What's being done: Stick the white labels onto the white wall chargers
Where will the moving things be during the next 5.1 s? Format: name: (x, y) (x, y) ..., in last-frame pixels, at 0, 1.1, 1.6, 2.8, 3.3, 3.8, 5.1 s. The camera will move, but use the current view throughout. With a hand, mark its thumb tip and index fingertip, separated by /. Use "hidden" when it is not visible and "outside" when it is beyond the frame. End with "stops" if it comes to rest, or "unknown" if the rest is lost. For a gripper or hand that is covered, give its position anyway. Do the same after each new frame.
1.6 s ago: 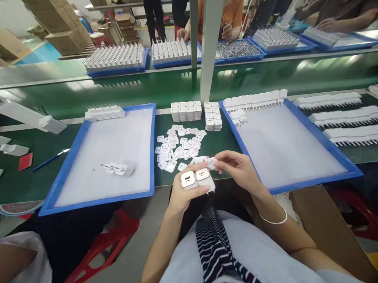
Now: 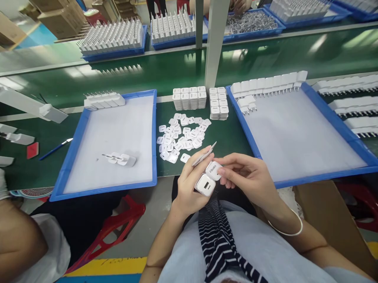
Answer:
white label: (214, 170) (216, 171) (212, 173) (213, 178) hidden hidden hidden
white label: hidden hidden hidden (215, 154) (209, 178) (204, 180) (207, 181)
left hand: (215, 176)/(216, 155) (215, 177)/(221, 159) (219, 184)/(209, 156) (220, 193)/(217, 161) (216, 178)/(214, 155) stops
right hand: (217, 171)/(214, 166) (214, 173)/(231, 162) (214, 173)/(225, 164) (215, 160)/(215, 153) (213, 181)/(206, 174) (208, 183)/(202, 172) (206, 187)/(214, 171)

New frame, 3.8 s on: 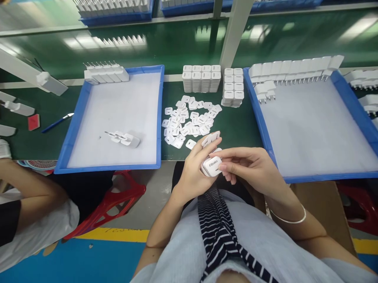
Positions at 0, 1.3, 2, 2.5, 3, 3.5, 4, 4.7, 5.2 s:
pair of white wall chargers: (211, 166) (215, 166) (216, 166) (216, 167) (200, 156) (162, 130) (133, 109) stops
pair of white wall chargers: (266, 90) (266, 90) (266, 90) (266, 90) (266, 90) (266, 90) (260, 89) (227, 142) (204, 158)
bunch of white labels: (211, 139) (214, 141) (216, 143) (217, 144) (197, 134) hidden hidden (203, 139) (205, 139)
white label: (213, 166) (215, 168) (214, 169) (214, 170) (196, 159) hidden hidden hidden hidden
left hand: (223, 166)/(224, 139) (226, 166)/(229, 141) (225, 168)/(231, 143) (223, 166)/(230, 145) (204, 158)/(208, 134) (167, 98)/(162, 92) (169, 81)/(158, 75) (214, 156)/(205, 132) (223, 168)/(216, 143)
right hand: (217, 169)/(211, 158) (214, 173)/(223, 159) (213, 172)/(229, 157) (214, 163)/(230, 153) (248, 142)/(251, 140) (274, 144)/(269, 137) (254, 89)/(269, 77) (224, 155)/(237, 117) (225, 153)/(220, 137)

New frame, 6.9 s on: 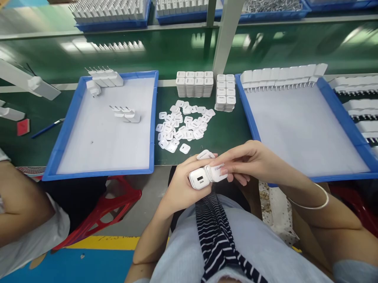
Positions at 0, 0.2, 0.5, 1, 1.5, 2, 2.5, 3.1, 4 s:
white label: (218, 172) (217, 172) (216, 171) (217, 171) (210, 174) (212, 175) hidden hidden hidden
white label: hidden hidden hidden hidden hidden (217, 156) (205, 176) stops
left hand: (208, 183)/(221, 162) (207, 182)/(220, 163) (206, 182)/(220, 163) (207, 182)/(221, 162) (211, 187)/(217, 166) (210, 186)/(217, 167) (213, 183)/(220, 173) (217, 185)/(219, 173) (217, 185)/(218, 172)
right hand: (219, 172)/(209, 167) (218, 171)/(207, 167) (217, 171)/(207, 168) (218, 172)/(209, 169) (215, 163)/(216, 158) (217, 152)/(214, 154) (209, 169)/(206, 175) (199, 170)/(198, 177) (198, 172)/(197, 178)

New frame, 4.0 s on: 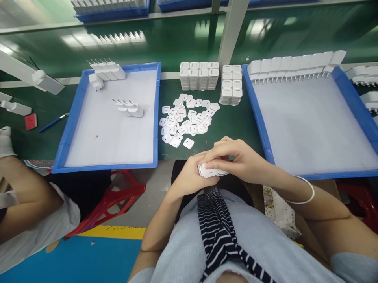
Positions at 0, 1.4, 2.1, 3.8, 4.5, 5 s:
pair of white wall chargers: (212, 170) (216, 173) (219, 175) hidden (130, 135) (130, 135)
pair of white wall chargers: (259, 68) (259, 68) (259, 68) (256, 67) (256, 72) (253, 78)
bunch of white labels: hidden hidden (221, 151) hidden (173, 123) (200, 143)
left hand: (221, 180)/(223, 166) (218, 178)/(222, 172) (222, 181)/(237, 161) unknown
right hand: (202, 166)/(201, 172) (204, 169)/(211, 170) (238, 164)/(236, 158) (244, 70)/(264, 58) (248, 71)/(269, 64) (245, 73)/(253, 67)

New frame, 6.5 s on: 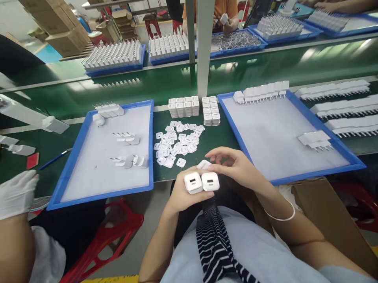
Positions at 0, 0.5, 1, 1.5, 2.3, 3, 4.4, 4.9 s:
pair of white wall chargers: (201, 182) (209, 180) (206, 180) (206, 181) (203, 179) (208, 189) (197, 170) (197, 175)
bunch of white labels: (204, 165) (207, 160) (200, 159) (200, 159) (201, 159) (208, 167) (196, 154) (195, 155)
white label: hidden (219, 158) (217, 173) (216, 173) (211, 173) (217, 187) (204, 166) hidden
white label: hidden hidden hidden hidden hidden hidden (218, 147) (196, 175)
left hand: (216, 193)/(213, 174) (221, 187)/(219, 170) (214, 180)/(212, 164) (210, 180)/(211, 164) (215, 183)/(212, 167) (217, 195)/(218, 177) (208, 172)/(204, 159) (209, 176)/(205, 161)
right hand: (208, 165)/(208, 160) (222, 157)/(222, 159) (219, 174)/(217, 166) (216, 173)/(215, 167) (210, 176)/(216, 163) (211, 167)/(211, 170) (219, 148)/(216, 149) (203, 173)/(189, 171)

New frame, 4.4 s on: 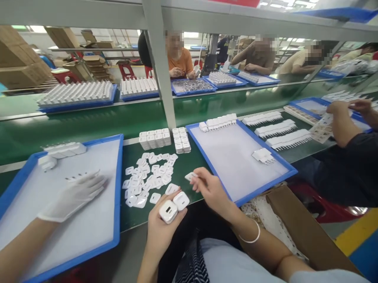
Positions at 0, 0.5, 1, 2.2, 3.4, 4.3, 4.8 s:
pair of white wall chargers: (174, 207) (174, 213) (176, 216) (182, 217) (186, 221) (162, 227) hidden
bunch of white labels: (172, 189) (170, 191) (174, 192) (179, 192) (183, 196) (160, 199) hidden
white label: (181, 200) hidden hidden hidden hidden (170, 217) hidden
white label: (191, 178) (170, 216) (170, 219) (178, 218) (179, 226) (154, 236) hidden
left hand: (186, 206)/(181, 193) (186, 212)/(181, 195) (190, 213)/(186, 205) (193, 214)/(190, 211) (194, 220)/(192, 204) (166, 229)/(167, 207) unknown
right hand: (193, 179)/(191, 180) (177, 212)/(162, 214) (174, 215)/(163, 221) (178, 216)/(181, 214) (176, 220)/(178, 203) (229, 166)/(227, 167) (259, 155)/(268, 145)

